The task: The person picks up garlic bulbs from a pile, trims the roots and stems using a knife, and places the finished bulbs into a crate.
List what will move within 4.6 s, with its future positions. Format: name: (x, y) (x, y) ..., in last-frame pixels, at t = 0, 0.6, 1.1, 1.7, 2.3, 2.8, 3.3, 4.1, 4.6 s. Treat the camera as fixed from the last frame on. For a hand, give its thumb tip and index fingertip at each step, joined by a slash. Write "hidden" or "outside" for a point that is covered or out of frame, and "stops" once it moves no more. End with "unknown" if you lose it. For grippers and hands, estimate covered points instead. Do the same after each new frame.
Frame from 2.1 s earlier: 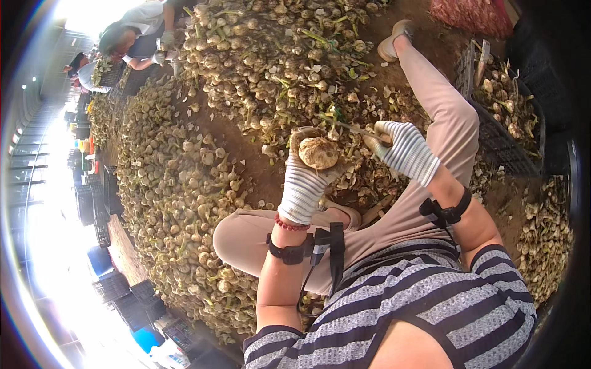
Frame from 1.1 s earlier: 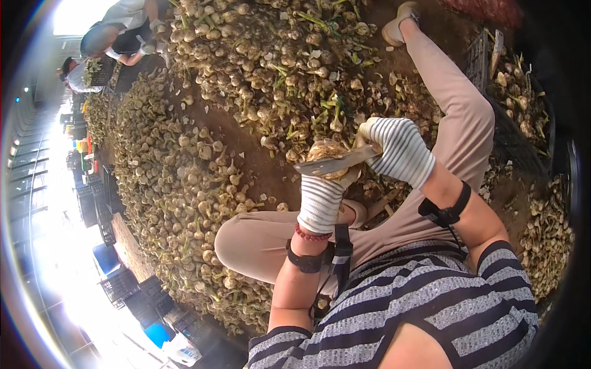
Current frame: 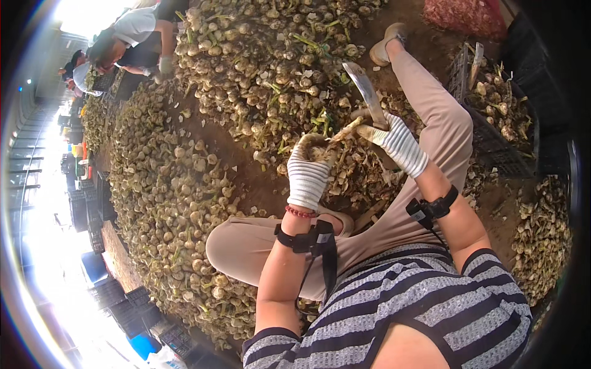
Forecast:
knife with wooden handle: (367, 95) (363, 123) (344, 108) (345, 146) (297, 195) (337, 134) (326, 143) (352, 140) (366, 111)
large garlic bulb: (320, 151) (243, 150) hidden hidden hidden hidden hidden hidden hidden
left hand: (333, 151)/(323, 135) (257, 142)/(239, 137) (165, 300)/(152, 313) (169, 281)/(196, 195) (281, 179)/(300, 154) (299, 166)/(311, 128) (314, 156)/(295, 127) (278, 155)/(289, 118) (265, 152)/(291, 121)
right hand: (358, 128)/(355, 121) (363, 139)/(366, 137) (351, 137)/(357, 134) (352, 169)/(349, 162) (353, 219)/(344, 190) (357, 150)/(359, 139) (356, 168)/(359, 155) (372, 162)/(375, 149) (381, 148)/(388, 135)

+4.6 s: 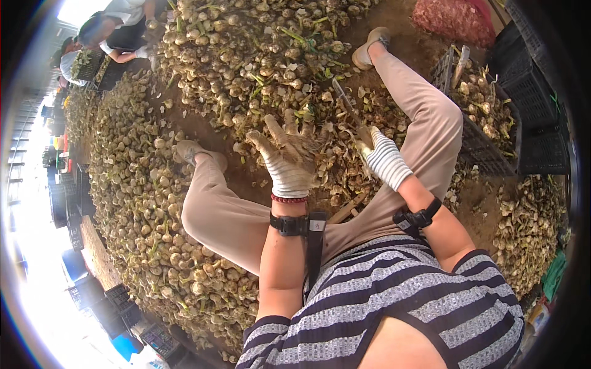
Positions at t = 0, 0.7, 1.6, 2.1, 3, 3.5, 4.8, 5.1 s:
knife with wooden handle: (348, 106) (361, 141) (355, 140) (355, 110) (333, 133) (358, 129) (341, 116) (343, 97)
left hand: (248, 139)/(274, 112) (313, 96)/(332, 105) (258, 125)/(299, 100) (270, 115)/(307, 104) (330, 143)/(344, 114) (347, 150)/(298, 101) (331, 143)/(295, 103) (335, 142)/(298, 105)
right hand: (362, 142)/(369, 130) (369, 173)/(371, 166) (359, 156)/(366, 139) (361, 145)/(364, 140) (361, 180)/(366, 161) (382, 167)/(382, 151) (355, 160)/(361, 151) (340, 148)/(346, 131)

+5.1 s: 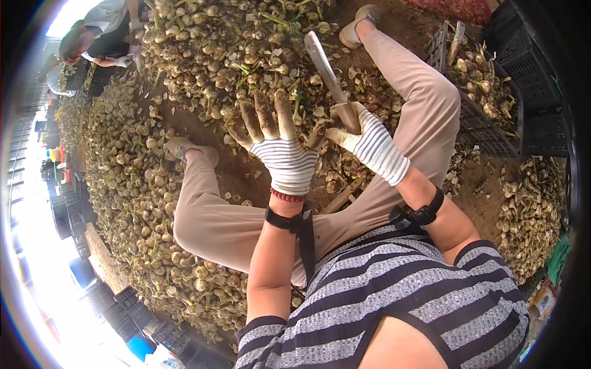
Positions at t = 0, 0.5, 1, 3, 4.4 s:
knife with wooden handle: (329, 78) (355, 63) (351, 82) (346, 84) (322, 71)
left hand: (323, 128)/(278, 92) (277, 159)/(276, 155) (326, 146)/(310, 124) (255, 136)/(251, 134) (284, 141)/(273, 135)
right hand: (328, 133)/(335, 114) (353, 101)/(353, 100) (352, 114)/(353, 113) (348, 111)/(352, 113) (345, 105)/(360, 101)

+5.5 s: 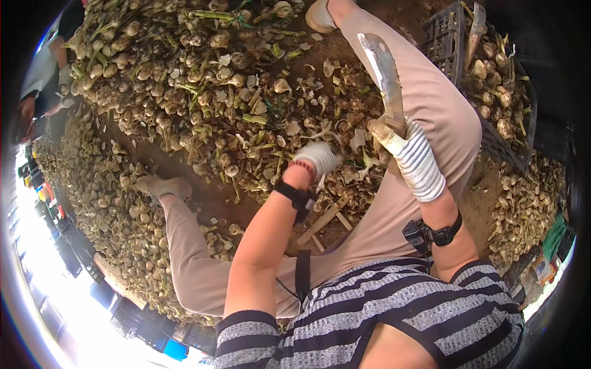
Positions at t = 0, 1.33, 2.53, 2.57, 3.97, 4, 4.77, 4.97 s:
knife with wooden handle: (386, 83) (390, 83) (552, 234) (553, 230) (328, 105) (328, 105) (338, 102) (345, 104)
left hand: (341, 159)/(329, 154) (292, 79)/(290, 75) (526, 77)/(514, 32) (492, 60)/(479, 26) (235, 138)/(219, 131) (233, 137)/(218, 131) (250, 150)/(236, 142) (193, 164)/(205, 154)
right hand: (375, 126)/(373, 124) (379, 132)/(377, 131) (518, 200)/(505, 202) (516, 200)/(508, 198) (315, 145)/(321, 163) (315, 145)/(321, 164) (326, 143)/(331, 160) (324, 147)/(323, 153)

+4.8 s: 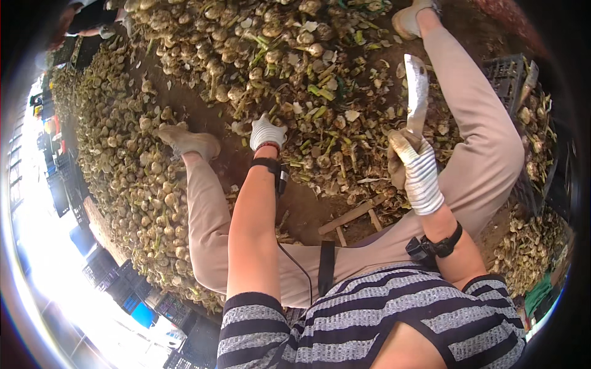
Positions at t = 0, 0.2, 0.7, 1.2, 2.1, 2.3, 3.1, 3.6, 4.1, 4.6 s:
knife with wooden handle: (416, 97) (422, 101) (422, 100) (421, 99) (375, 110) (389, 107) (399, 106) (372, 113) (400, 120) (420, 126)
handful of garlic with stems: hidden (255, 141) (523, 125) hidden hidden hidden hidden hidden hidden hidden
white garlic bulb with green stem: hidden hidden hidden hidden hidden hidden (309, 153) (294, 195) (413, 167) (545, 195)
small garlic bulb with stem: hidden hidden hidden hidden hidden hidden hidden (286, 165) (469, 131) hidden
left hand: (288, 126)/(271, 116) (234, 121)/(249, 114) (533, 97)/(532, 103) (366, 60)/(367, 50) (304, 170)/(298, 149) (308, 167)/(302, 145) (320, 164)/(311, 150) (264, 174)/(302, 157) (477, 142)/(480, 126) (508, 102)/(503, 82)
right hand: (396, 132)/(396, 150) (393, 135)/(389, 142) (391, 135)/(388, 128) (400, 128)/(394, 129) (362, 142)/(363, 144) (376, 139)/(378, 142) (381, 135)/(381, 139) (364, 160)/(355, 152) (383, 145)/(378, 139) (406, 138)/(399, 137)

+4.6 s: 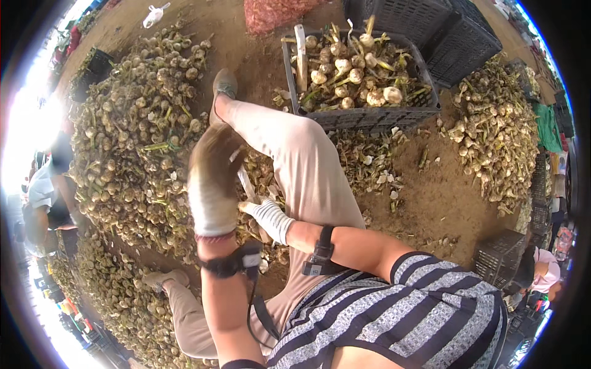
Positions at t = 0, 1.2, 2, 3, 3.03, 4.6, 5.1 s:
knife with wooden handle: (248, 187) (305, 88) (417, 62) (210, 176) (211, 176) (204, 209) (209, 201)
large garlic bulb with dry stem: hidden hidden hidden hidden hidden (179, 240) (171, 277)
left hand: (204, 149)/(214, 128) (203, 209)/(194, 197) (163, 274)/(144, 266) (218, 213)/(208, 209) (208, 210)/(197, 207) (189, 247)/(187, 241) (182, 275)/(170, 266)
right hand: (240, 205)/(242, 206) (293, 149)/(286, 151) (408, 76)/(420, 74) (220, 201)/(223, 200) (221, 200)/(224, 200) (228, 225)/(231, 220) (226, 221)/(228, 203)

